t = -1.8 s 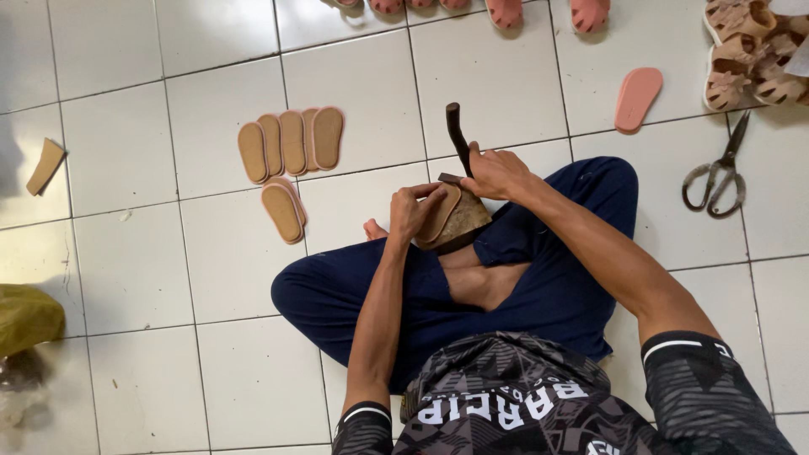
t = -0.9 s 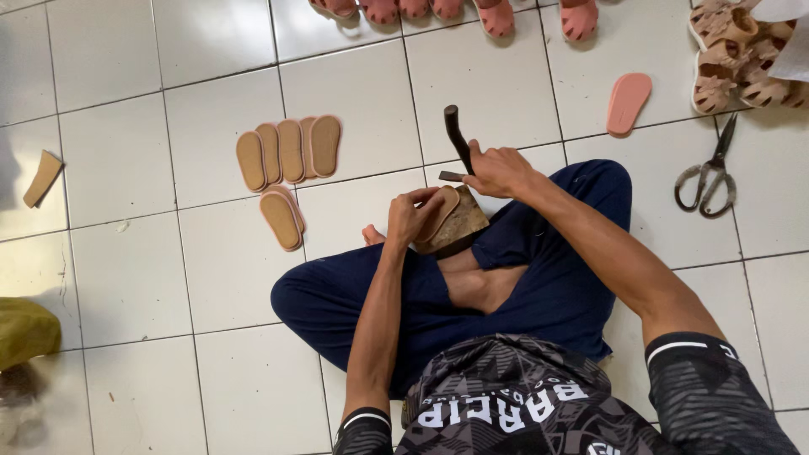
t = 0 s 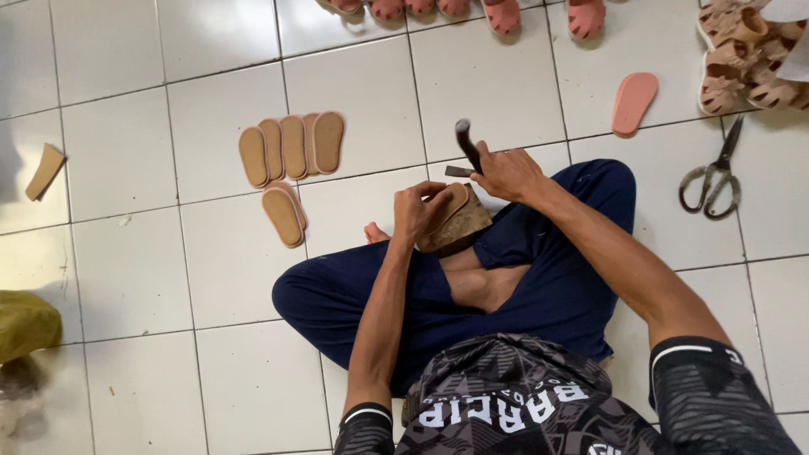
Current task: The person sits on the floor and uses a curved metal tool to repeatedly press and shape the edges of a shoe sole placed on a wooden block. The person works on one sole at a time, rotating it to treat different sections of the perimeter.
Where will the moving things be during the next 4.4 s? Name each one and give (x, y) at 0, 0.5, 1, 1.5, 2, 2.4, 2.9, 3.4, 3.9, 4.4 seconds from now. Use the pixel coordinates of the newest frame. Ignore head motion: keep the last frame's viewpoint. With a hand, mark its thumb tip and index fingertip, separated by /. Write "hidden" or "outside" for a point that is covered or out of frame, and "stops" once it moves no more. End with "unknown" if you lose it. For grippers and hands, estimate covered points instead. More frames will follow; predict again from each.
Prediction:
curved dark metal hammer tool: (470, 150) (458, 150) (477, 144) (461, 155) (455, 148) (461, 149) (453, 148) (537, 169) (529, 175) (497, 170)
left hand: (448, 192)/(440, 184) (446, 194)/(439, 186) (449, 196)/(434, 176) (448, 196)/(441, 187) (443, 200)/(436, 188) (441, 200)/(425, 184) (440, 201)/(428, 190) (439, 209)/(430, 195) (438, 217)/(432, 205) (442, 223)/(427, 207)
right hand: (474, 180)/(482, 146) (474, 183)/(479, 146) (478, 181)/(492, 141) (474, 185)/(478, 149) (469, 183)/(474, 143) (469, 182)/(475, 143) (459, 182)/(466, 141) (505, 184)/(524, 178) (498, 196)/(518, 185) (481, 200)/(497, 185)

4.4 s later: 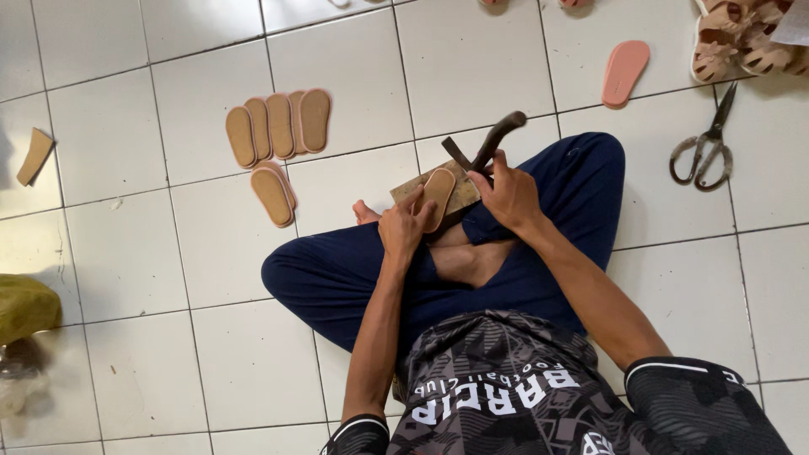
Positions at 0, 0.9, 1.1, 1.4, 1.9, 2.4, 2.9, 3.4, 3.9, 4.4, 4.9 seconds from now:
curved dark metal hammer tool: (488, 147) (464, 148) (490, 138) (470, 146) (469, 173) (471, 158) (447, 163) (448, 156) (465, 166) (473, 181) (530, 174)
tan and pink shoe sole: (436, 198) (435, 199) (446, 196) (444, 198) (432, 182) (425, 186) (425, 190) (425, 190) (432, 182) stops
left hand: (434, 202)/(419, 186) (439, 197)/(419, 185) (453, 196)/(426, 200) (443, 196)/(413, 178) (431, 175)/(411, 157) (421, 188)/(402, 182) (432, 190)/(407, 186) (434, 185)/(407, 185) (437, 188)/(430, 172) (440, 188)/(429, 172) (422, 179)/(418, 167)
right hand: (472, 178)/(488, 162) (464, 173)/(476, 156) (476, 171)/(486, 165) (467, 176)/(476, 166) (469, 189)/(479, 176) (467, 187)/(476, 174) (456, 186)/(463, 170) (457, 178)/(463, 160) (467, 183)/(475, 174) (466, 203)/(476, 187) (489, 190)/(492, 200)

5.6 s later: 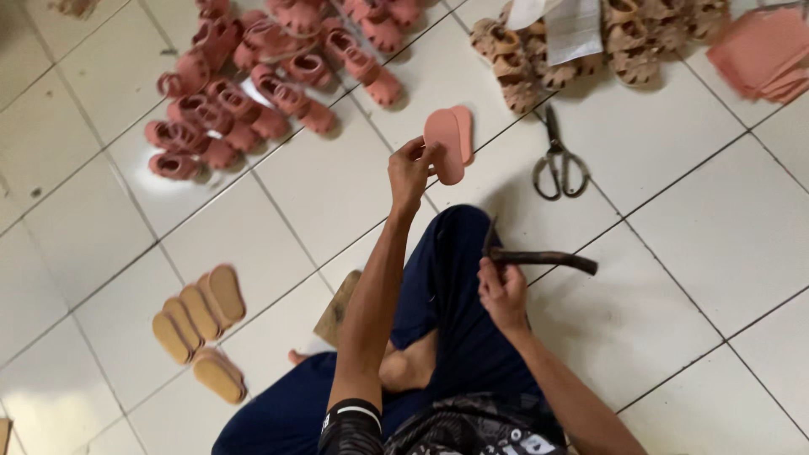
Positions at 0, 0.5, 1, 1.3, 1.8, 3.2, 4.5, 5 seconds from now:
curved dark metal hammer tool: (528, 258) (509, 275) (510, 277) (509, 273) (446, 260) (382, 237) (364, 197) (368, 199)
tan and pink shoe sole: (219, 378) (219, 378) (219, 378) (219, 378) (219, 378) (234, 314) (354, 276) (367, 274)
left hand: (434, 141)/(430, 133) (460, 135)/(425, 120) (458, 147)/(436, 124) (453, 148)/(419, 126) (342, 259)/(329, 254) (239, 315)/(230, 300) (347, 270)/(347, 264) (359, 267)/(361, 260)
right hand: (485, 260)/(484, 272) (463, 280)/(462, 273) (463, 281)/(460, 274) (462, 276)/(460, 269) (414, 263)/(421, 256) (354, 258)/(352, 241) (361, 237)/(374, 198) (374, 235)/(378, 179)

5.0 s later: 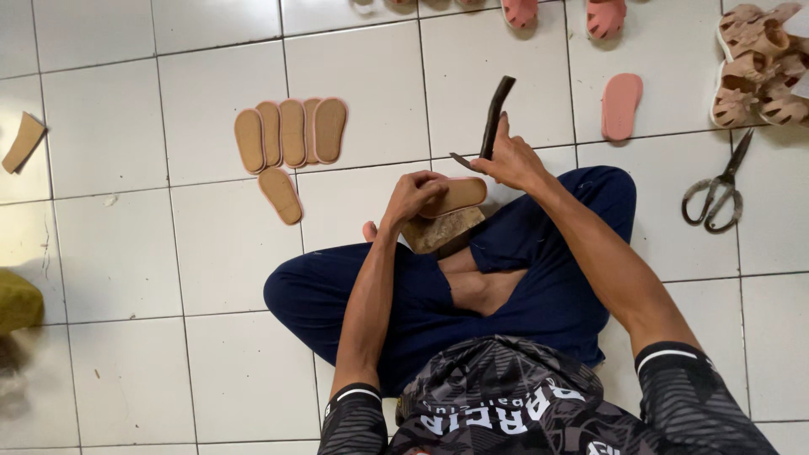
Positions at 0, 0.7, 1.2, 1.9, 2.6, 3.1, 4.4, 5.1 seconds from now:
curved dark metal hammer tool: (490, 126) (465, 128) (473, 147) (464, 144) (464, 134) (464, 147) (472, 138) (462, 138)
right hand: (475, 164)/(511, 113) (466, 177)/(487, 174) (467, 191)/(492, 142) (460, 192)/(482, 141) (458, 181)/(477, 126) (464, 188)/(476, 134) (470, 176)/(484, 123) (464, 185)/(476, 130)

